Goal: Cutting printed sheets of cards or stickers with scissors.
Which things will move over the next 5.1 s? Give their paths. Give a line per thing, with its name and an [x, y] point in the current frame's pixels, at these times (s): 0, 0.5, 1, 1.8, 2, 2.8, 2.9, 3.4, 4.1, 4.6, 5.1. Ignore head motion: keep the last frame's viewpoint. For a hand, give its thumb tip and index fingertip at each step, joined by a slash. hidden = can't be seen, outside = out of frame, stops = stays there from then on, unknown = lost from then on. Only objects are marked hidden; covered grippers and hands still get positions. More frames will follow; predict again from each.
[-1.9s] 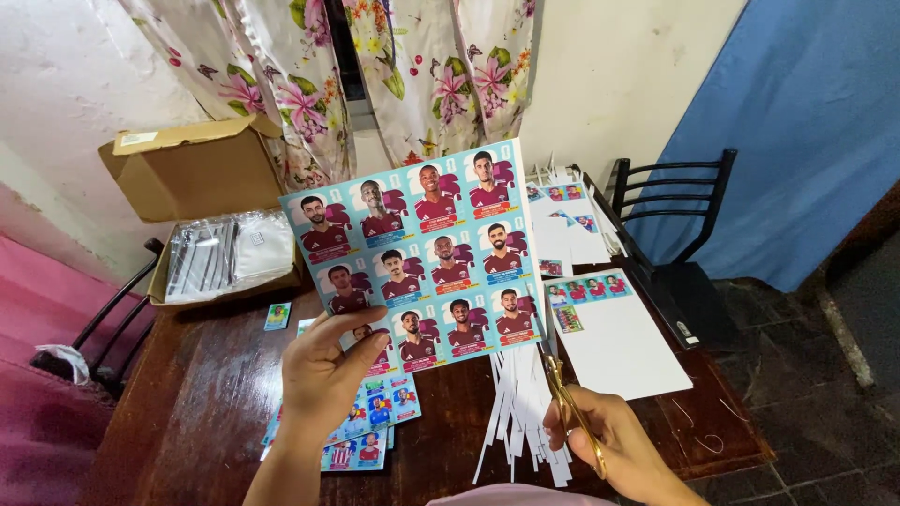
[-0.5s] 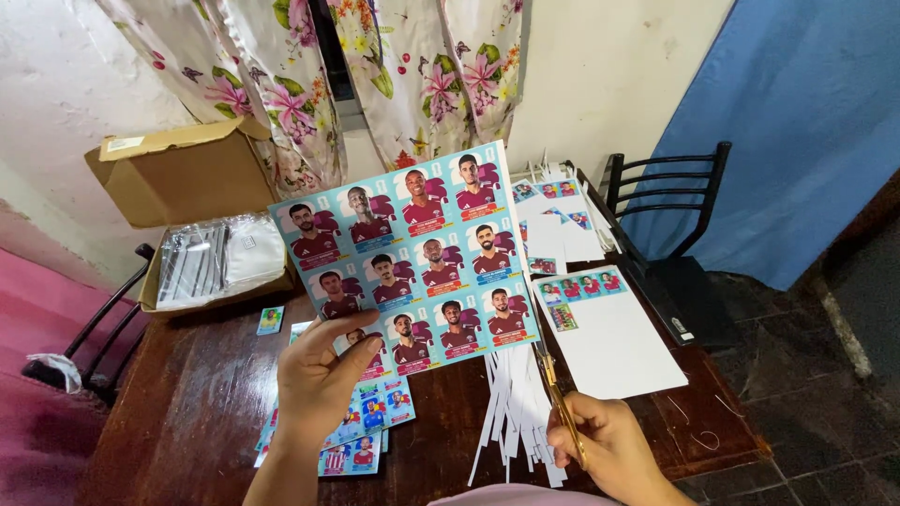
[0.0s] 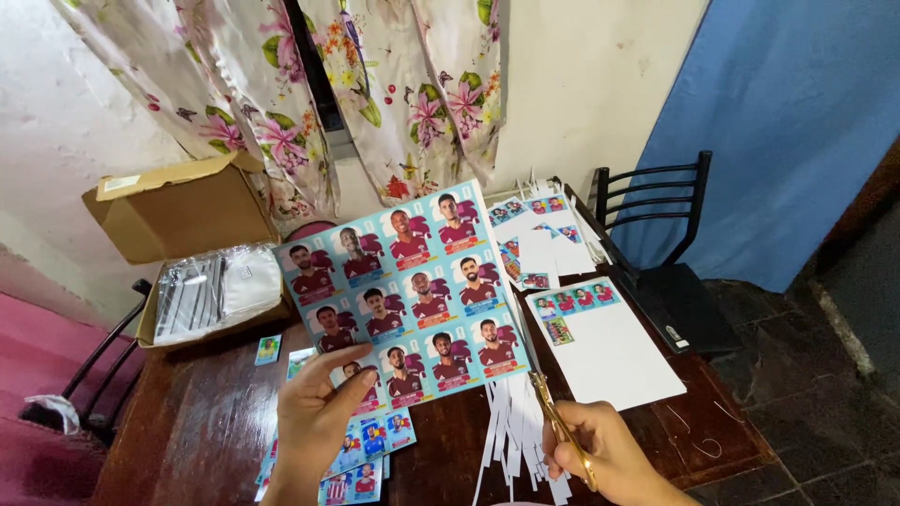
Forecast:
gold-handled scissors: [540, 385] [532, 379] [532, 391] [553, 381] [552, 382] [549, 381] [548, 380] [543, 374] [541, 368] [540, 364] [523, 292]
sticker sheet of maroon-shirted players: [398, 297] [398, 315] [400, 322] [434, 341] [433, 340] [430, 338] [431, 338] [428, 346] [436, 363] [436, 362] [433, 376]
left hand: [370, 377]/[365, 350] [367, 391]/[367, 362] [364, 392]/[362, 364] [399, 409]/[398, 388] [398, 409]/[398, 387] [396, 411]/[396, 386] [396, 412]/[395, 387] [394, 416]/[393, 392] [398, 425]/[401, 403] [399, 423]/[401, 401] [354, 392]/[363, 383]
right hand: [556, 447]/[552, 453] [571, 439]/[553, 451] [581, 426]/[554, 457] [551, 434]/[539, 422] [550, 437]/[544, 427] [540, 437]/[553, 438] [539, 435]/[552, 437] [545, 431]/[540, 431] [535, 410]/[539, 413] [526, 407]/[542, 413] [518, 333]/[537, 326]

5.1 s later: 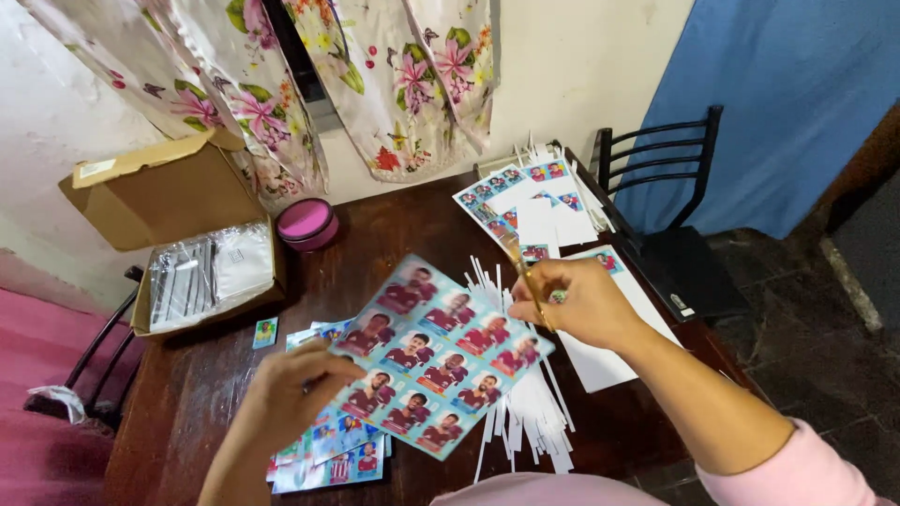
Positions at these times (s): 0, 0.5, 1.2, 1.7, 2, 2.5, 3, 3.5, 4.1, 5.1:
gold-handled scissors: [522, 270] [511, 263] [539, 279] [537, 375] stops
sticker sheet of maroon-shirted players: [429, 360] [420, 333] [399, 292] [372, 285] [376, 287] stops
left hand: [347, 379]/[356, 370] [340, 340]/[335, 324] [371, 363]/[361, 335] [345, 370]/[325, 336] [349, 370]/[329, 337] stops
right hand: [518, 314]/[537, 305] [508, 326]/[516, 319] [531, 336]/[542, 337] [555, 453]/[555, 444] [559, 458]/[558, 447] [563, 464]/[561, 447] [561, 461]/[560, 448] stops

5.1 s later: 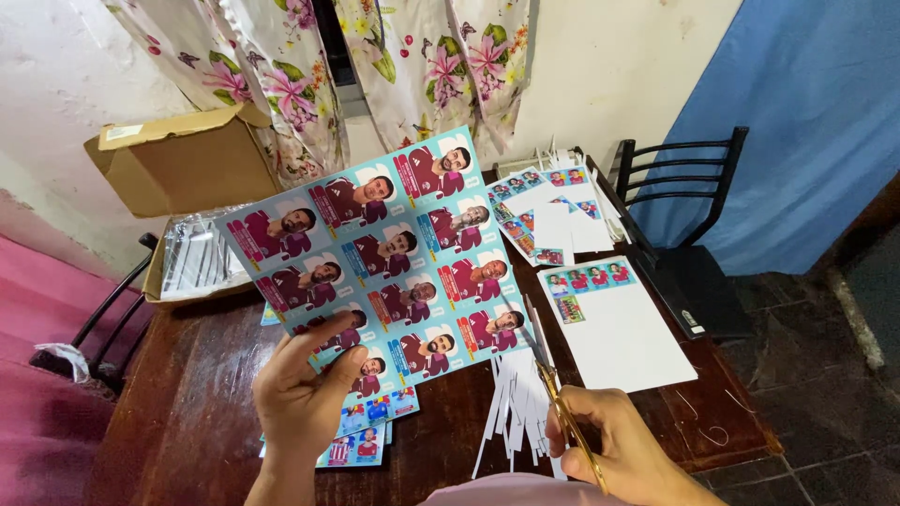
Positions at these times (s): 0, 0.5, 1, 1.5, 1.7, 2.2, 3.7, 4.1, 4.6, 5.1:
gold-handled scissors: [548, 377] [548, 376] [549, 378] [551, 379] [550, 381] [549, 380] [630, 408] [615, 421] [572, 414] [583, 412]
sticker sheet of maroon-shirted players: [395, 275] [396, 277] [396, 278] [395, 279] [393, 279] [390, 276] [472, 279] [460, 285] [441, 310] [460, 309]
left hand: [361, 353]/[346, 320] [362, 354]/[346, 321] [362, 354]/[347, 322] [363, 357]/[348, 324] [361, 357]/[346, 324] [357, 355]/[344, 322] [448, 345]/[441, 310] [431, 354]/[424, 319] [394, 376]/[388, 342] [411, 364]/[408, 331]
right hand: [563, 454]/[562, 444] [570, 456]/[562, 445] [570, 459]/[562, 446] [571, 460]/[564, 448] [562, 457]/[562, 447] [550, 453]/[564, 448] [615, 482]/[652, 489] [638, 498]/[632, 495] [560, 465]/[572, 461] [558, 456]/[582, 451]

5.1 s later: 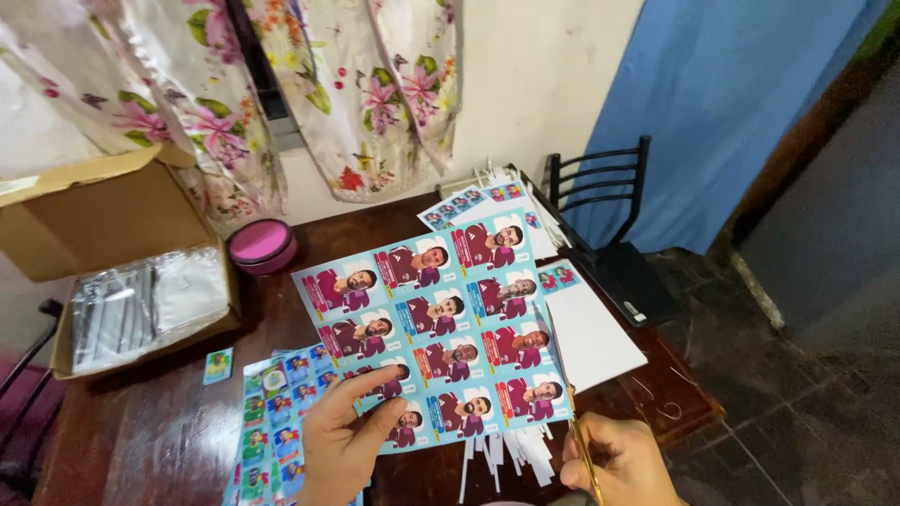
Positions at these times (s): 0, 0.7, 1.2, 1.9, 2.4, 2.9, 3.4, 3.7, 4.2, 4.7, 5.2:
gold-handled scissors: [575, 422] [649, 413] [697, 391] [690, 397] [665, 340] [684, 373] [647, 331] [644, 326] [668, 340] [713, 355] [689, 372]
sticker sheet of maroon-shirted players: [437, 336] [535, 313] [406, 300] [281, 412] [304, 389] stops
mostly blank sheet with five stickers: [586, 325] [586, 325] [586, 325] [586, 325] [586, 325] [586, 325] [586, 325] [570, 301] [577, 297] [564, 191] [508, 185]
left hand: [401, 405]/[393, 371] [492, 366]/[489, 336] [392, 369]/[382, 343] [345, 466]/[316, 458] [510, 411]/[512, 395] [633, 404]/[631, 401] [575, 403]/[571, 368] [574, 399]/[558, 357] [570, 378]/[571, 368] [505, 167]/[502, 168] [498, 224]/[503, 218]
right hand: [560, 471]/[580, 461] [625, 455]/[645, 455] [682, 423]/[686, 440] [680, 411]/[681, 435] [642, 359]/[665, 367] [665, 391]/[673, 396] [634, 356]/[652, 365] [630, 348]/[649, 356] [652, 360]/[664, 366] [691, 376]/[703, 380] [673, 397]/[683, 391]

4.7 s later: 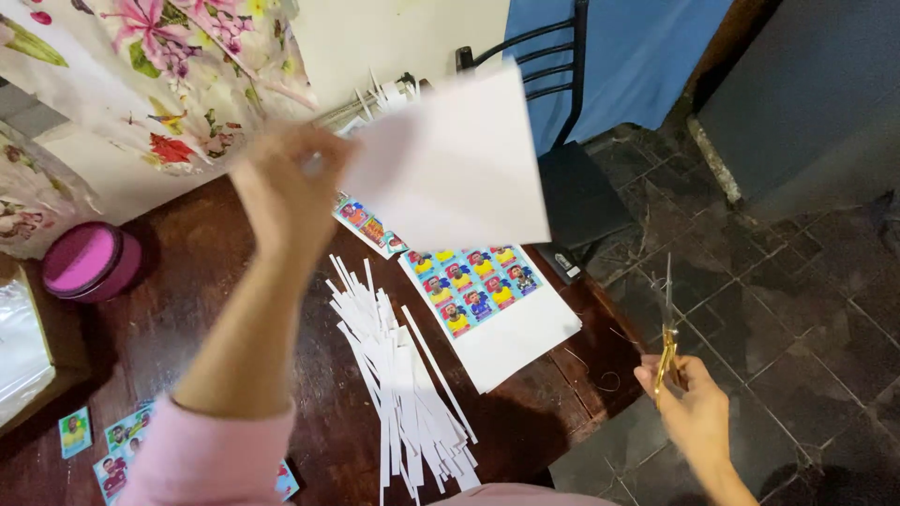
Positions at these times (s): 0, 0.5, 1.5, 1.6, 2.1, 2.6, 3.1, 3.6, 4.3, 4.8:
gold-handled scissors: [669, 337] [640, 359] [635, 360] [635, 360] [653, 336] [651, 325] [678, 318] [639, 381] outside outside
mostly blank sheet with five stickers: [450, 162] [384, 146] [404, 206] stops
sticker sheet of yellow-shirted players: [488, 304] [488, 304] [488, 304] [494, 299] [513, 289] [537, 337] [438, 388] [330, 415] [113, 468] outside
left hand: [346, 141]/[340, 146] [379, 209]/[384, 200] [495, 386]/[487, 365] [490, 384]/[486, 369] [512, 355]/[510, 348] [515, 401]/[503, 358] [342, 433]/[343, 407] unknown
right hand: [641, 368]/[657, 367] [621, 394]/[634, 380] [615, 399]/[628, 389] [615, 399]/[628, 389] [611, 373]/[624, 372] [608, 360]/[625, 363] [656, 369]/[641, 378] [666, 386]/[632, 412] outside outside

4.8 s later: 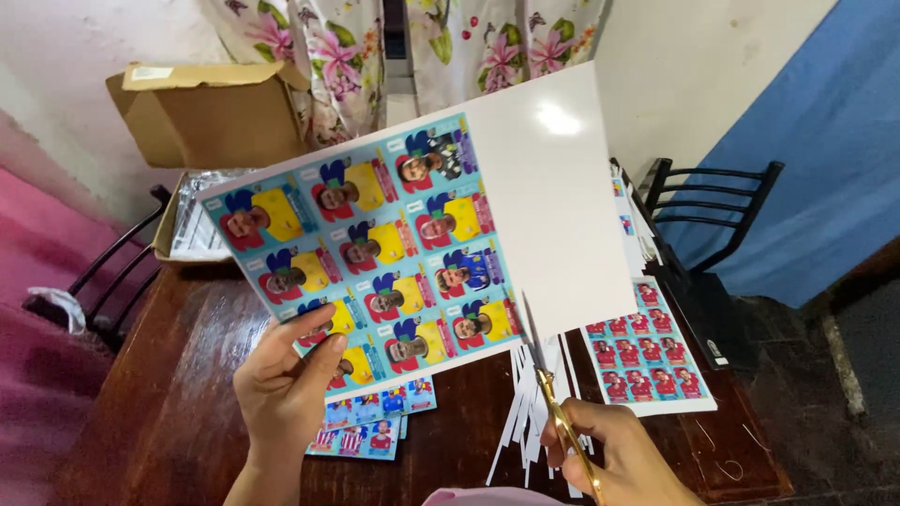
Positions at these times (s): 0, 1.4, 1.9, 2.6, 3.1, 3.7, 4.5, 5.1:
sticker sheet of yellow-shirted players: [442, 236] [468, 245] [476, 244] [471, 245] [449, 238] [447, 242] [468, 306] [465, 304]
left hand: [340, 342]/[330, 312] [352, 344]/[344, 314] [355, 346]/[346, 317] [353, 348]/[344, 318] [349, 343]/[338, 315] [346, 344]/[337, 316] [359, 386]/[355, 355] [355, 387]/[352, 355]
right hand: [566, 457]/[558, 450] [572, 468]/[558, 438] [577, 474]/[558, 430] [562, 471]/[565, 453] [546, 460]/[564, 451] [554, 462]/[568, 461] [555, 439]/[516, 417] [539, 450]/[534, 432]

